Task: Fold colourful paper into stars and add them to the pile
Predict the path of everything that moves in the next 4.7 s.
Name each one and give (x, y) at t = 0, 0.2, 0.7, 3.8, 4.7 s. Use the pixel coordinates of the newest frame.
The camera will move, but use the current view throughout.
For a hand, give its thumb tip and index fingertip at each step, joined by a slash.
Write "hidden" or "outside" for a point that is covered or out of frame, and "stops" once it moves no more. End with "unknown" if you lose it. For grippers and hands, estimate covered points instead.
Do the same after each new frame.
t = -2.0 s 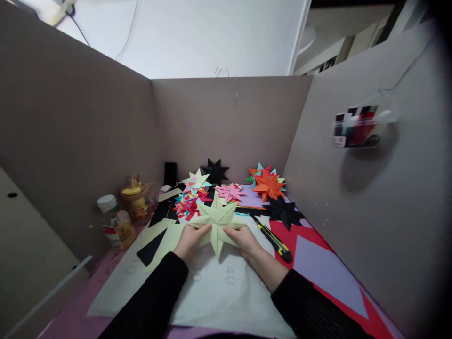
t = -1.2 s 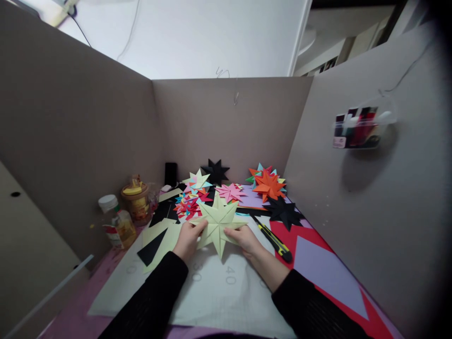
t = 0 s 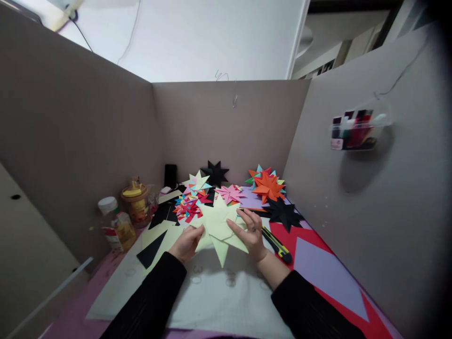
pale yellow-green paper star: (220, 224) (220, 226) (235, 206) (237, 173) (237, 173)
right hand: (237, 225)/(227, 223) (238, 226)/(228, 224) (237, 217)/(236, 219) (234, 213)/(234, 205) (267, 240)/(264, 227)

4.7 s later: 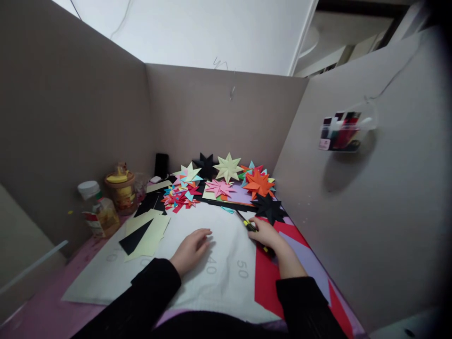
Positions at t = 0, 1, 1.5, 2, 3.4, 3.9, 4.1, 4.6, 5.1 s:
yellow and black utility knife: (256, 234) (248, 200) stops
large red paper sheet: (277, 273) (277, 273) (277, 273) (281, 270) (272, 283) (278, 285) (275, 284) (277, 287) (283, 253)
left hand: (207, 244)/(212, 235) (209, 248)/(216, 247) (232, 259)/(236, 253) (270, 256)/(268, 251) (259, 279)/(258, 257) (275, 268)/(266, 254) (258, 260)/(255, 250) (266, 273)/(260, 249) (233, 217)/(230, 207)
right hand: (250, 234)/(249, 222) (261, 205)/(259, 205) (279, 252)/(279, 234) (279, 255)/(280, 237) (287, 250)/(281, 240) (283, 251)/(276, 241) (284, 249)/(276, 241) (281, 244)/(273, 238) (243, 210)/(242, 209)

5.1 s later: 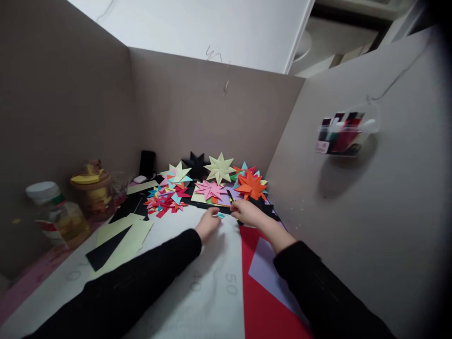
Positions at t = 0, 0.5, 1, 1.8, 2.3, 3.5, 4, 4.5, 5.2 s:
left hand: (222, 224)/(220, 212) (210, 207)/(207, 201) (211, 207)/(207, 201) (217, 206)/(214, 198) (220, 203)/(220, 197) (221, 200)/(222, 198) (221, 193)/(221, 195) (221, 196)/(219, 196) (206, 195)/(203, 192)
right hand: (233, 215)/(232, 214) (221, 201)/(221, 200) (226, 197)/(226, 200) (227, 197)/(226, 199) (228, 197)/(226, 199) (225, 198)/(223, 200) (226, 199)/(224, 199) (230, 198)/(226, 198) (232, 198)/(226, 197)

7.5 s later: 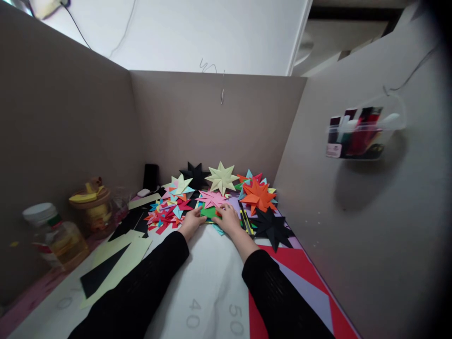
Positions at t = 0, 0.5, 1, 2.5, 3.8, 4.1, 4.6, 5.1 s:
left hand: (208, 217)/(204, 205) (209, 218)/(204, 205) (209, 217)/(205, 206) (210, 207)/(204, 210) (207, 209)/(204, 213) (206, 207)/(202, 211) stops
right hand: (213, 218)/(215, 209) (214, 217)/(215, 210) (213, 216)/(212, 210) (216, 218)/(213, 217) (215, 221)/(217, 216) (217, 220)/(218, 212) (223, 215)/(217, 213) (225, 216)/(224, 217)

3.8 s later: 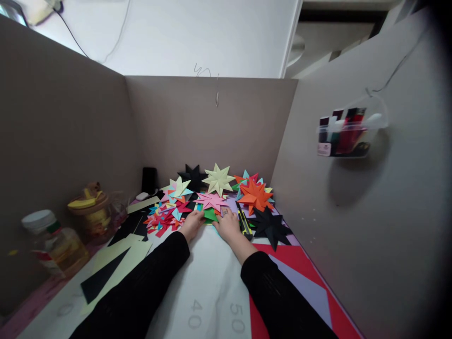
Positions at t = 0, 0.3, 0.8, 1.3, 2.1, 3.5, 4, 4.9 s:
bright green paper sheet: (210, 215) (210, 214) (209, 213) (210, 213) (211, 203) (184, 268) (173, 258) (165, 250)
left hand: (206, 211)/(203, 215) (205, 209)/(201, 213) (204, 207)/(199, 212) (203, 208)/(197, 213) (192, 193)/(189, 197) (146, 226)/(140, 231) (129, 222)/(128, 224) (160, 255)/(162, 227)
right hand: (214, 222)/(216, 217) (217, 221)/(217, 213) (222, 216)/(216, 214) (224, 217)/(223, 218) (223, 216)/(230, 213) (213, 212)/(213, 218) (199, 251)/(198, 238) (169, 302)/(168, 253)

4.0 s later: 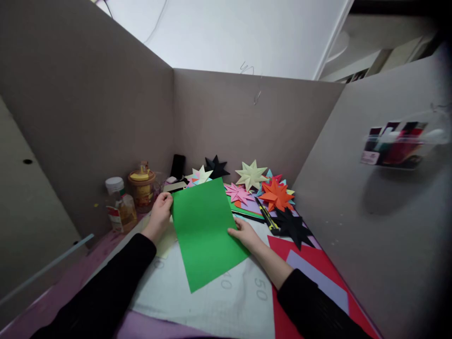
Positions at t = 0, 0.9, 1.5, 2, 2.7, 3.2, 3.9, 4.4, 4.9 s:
bright green paper sheet: (206, 232) (210, 221) (205, 228) (205, 226) (207, 226) (207, 231) (221, 227) (226, 225) (222, 222)
left hand: (174, 196)/(172, 198) (208, 224)/(204, 204) (216, 238)/(203, 205) (218, 244)/(202, 206) (218, 245)/(201, 205) (187, 213)/(181, 197) (196, 224)/(199, 213) (202, 225)/(204, 212) (200, 221)/(200, 221)
right hand: (228, 230)/(226, 221) (217, 259)/(212, 224) (219, 283)/(216, 220) unknown

